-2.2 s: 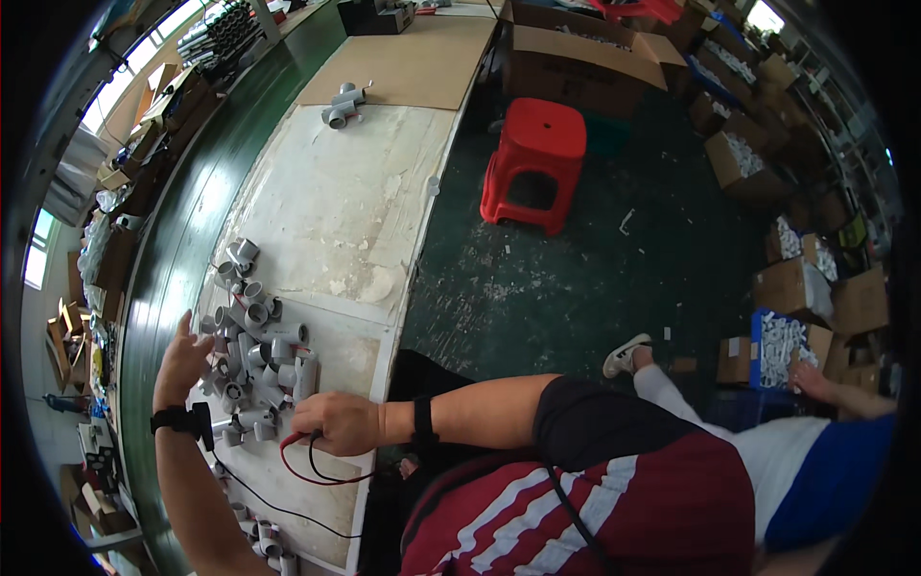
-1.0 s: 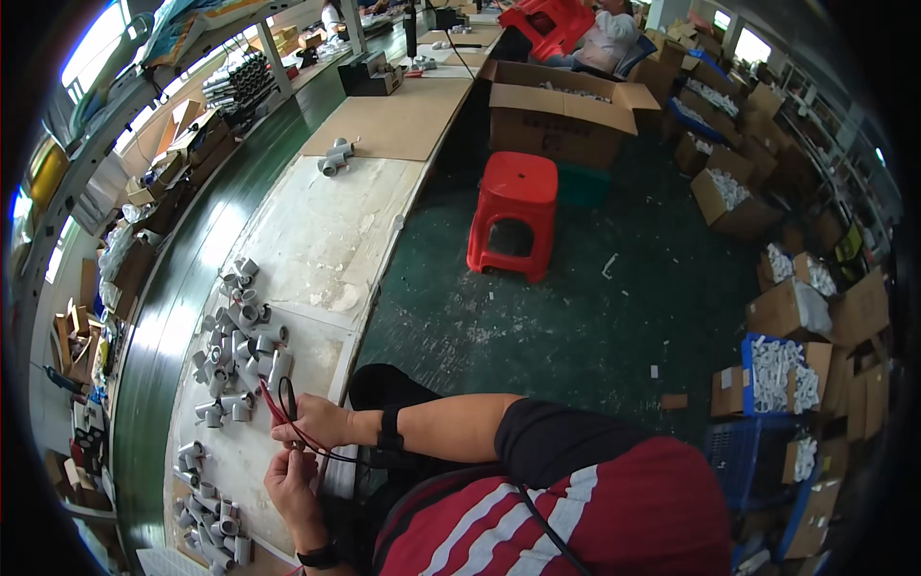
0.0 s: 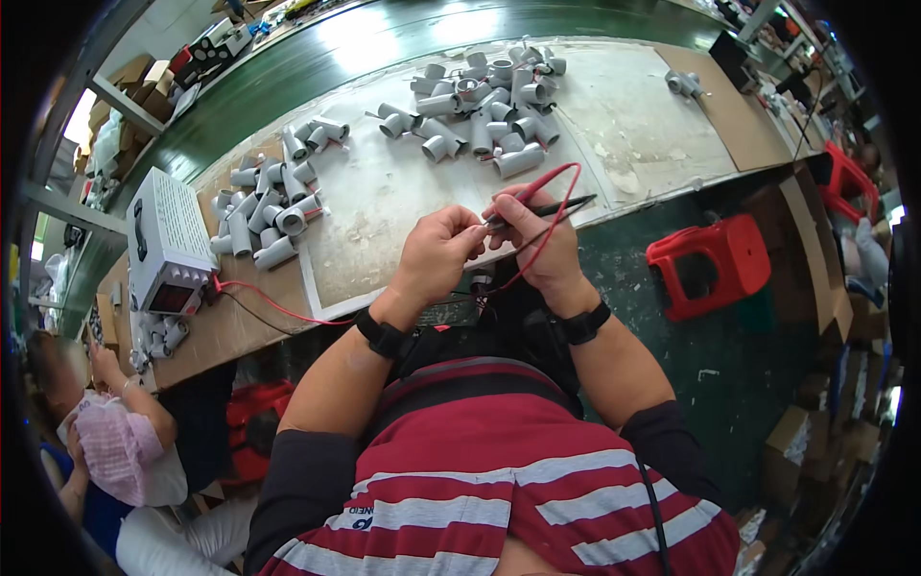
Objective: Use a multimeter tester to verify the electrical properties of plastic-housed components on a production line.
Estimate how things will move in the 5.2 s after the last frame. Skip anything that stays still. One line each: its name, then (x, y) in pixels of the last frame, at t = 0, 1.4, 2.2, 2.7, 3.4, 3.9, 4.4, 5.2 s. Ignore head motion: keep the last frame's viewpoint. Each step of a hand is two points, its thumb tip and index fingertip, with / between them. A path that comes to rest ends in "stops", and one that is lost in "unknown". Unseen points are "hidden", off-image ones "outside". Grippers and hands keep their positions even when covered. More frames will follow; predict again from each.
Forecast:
red and black test probes: (521, 210) (465, 173) (503, 173) (522, 175) (495, 182) (472, 189) (461, 193) (452, 184)
gray T-shaped plastic component: (396, 121) (374, 181) (372, 202) (368, 197) (385, 186) (386, 189) (394, 188) (397, 189)
left hand: (479, 223)/(481, 232) (387, 186)/(377, 165) (368, 201)/(371, 179) (393, 215)/(377, 186) (410, 207)/(387, 186) (403, 200)/(394, 191) (411, 192)/(398, 193) (412, 193)/(399, 196)
right hand: (503, 197)/(496, 195) (467, 193)/(472, 184) (478, 175)/(479, 185) (486, 176)/(485, 181) (461, 186)/(459, 188) (439, 190)/(438, 191) (429, 198)/(432, 194) (422, 193)/(425, 183)

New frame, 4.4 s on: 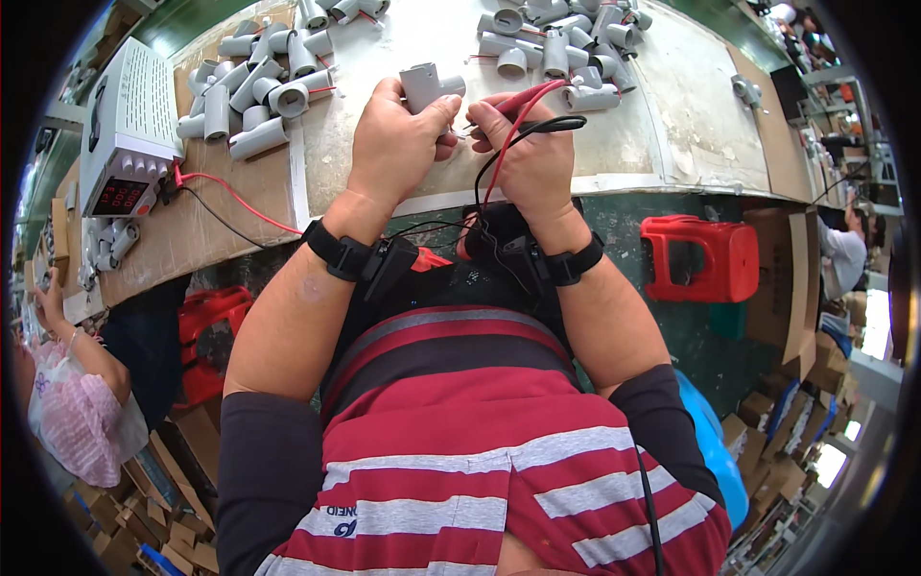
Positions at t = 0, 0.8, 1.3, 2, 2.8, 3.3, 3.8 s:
red and black test probes: (515, 114) (509, 101) (499, 105) (491, 104) (493, 106) (497, 110) (533, 122)
gray T-shaped plastic component: (427, 86) (430, 89) (420, 88) (416, 91) (423, 91) (424, 89) (255, 42)
left hand: (453, 96)/(432, 94) (455, 97)/(432, 98) (447, 92)/(431, 96) (443, 93)/(429, 95) (448, 93)/(432, 97) (445, 95)/(429, 97) (263, 58)/(245, 55)
right hand: (476, 108)/(477, 106) (468, 101)/(471, 90) (458, 108)/(461, 102) (454, 109)/(457, 110) (460, 112)/(463, 113) (470, 111)/(469, 105) (497, 105)/(496, 96)

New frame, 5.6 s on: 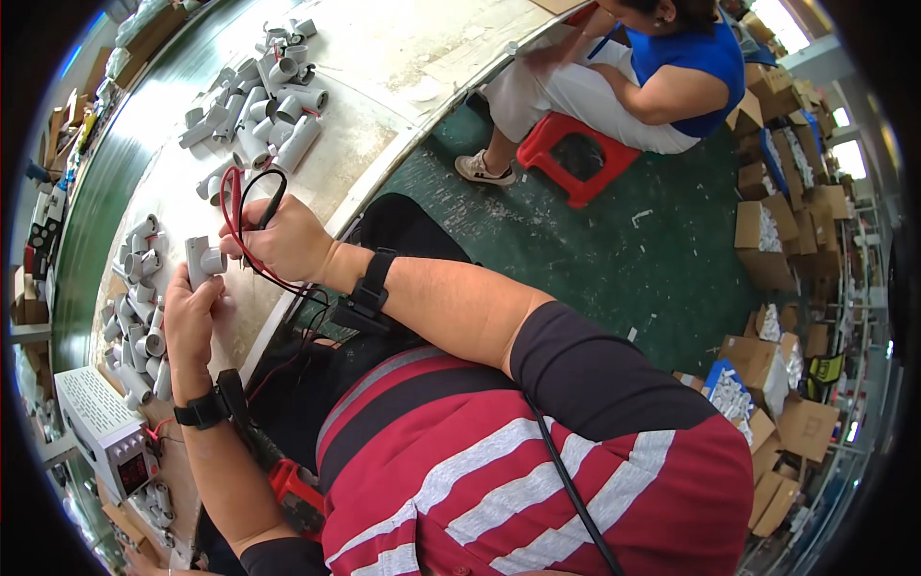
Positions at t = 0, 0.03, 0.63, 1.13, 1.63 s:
red and black test probes: (245, 219) (244, 219) (239, 222) (234, 229) (238, 237)
gray T-shaped plastic component: (203, 261) (201, 263) (185, 288) (192, 277) (191, 270)

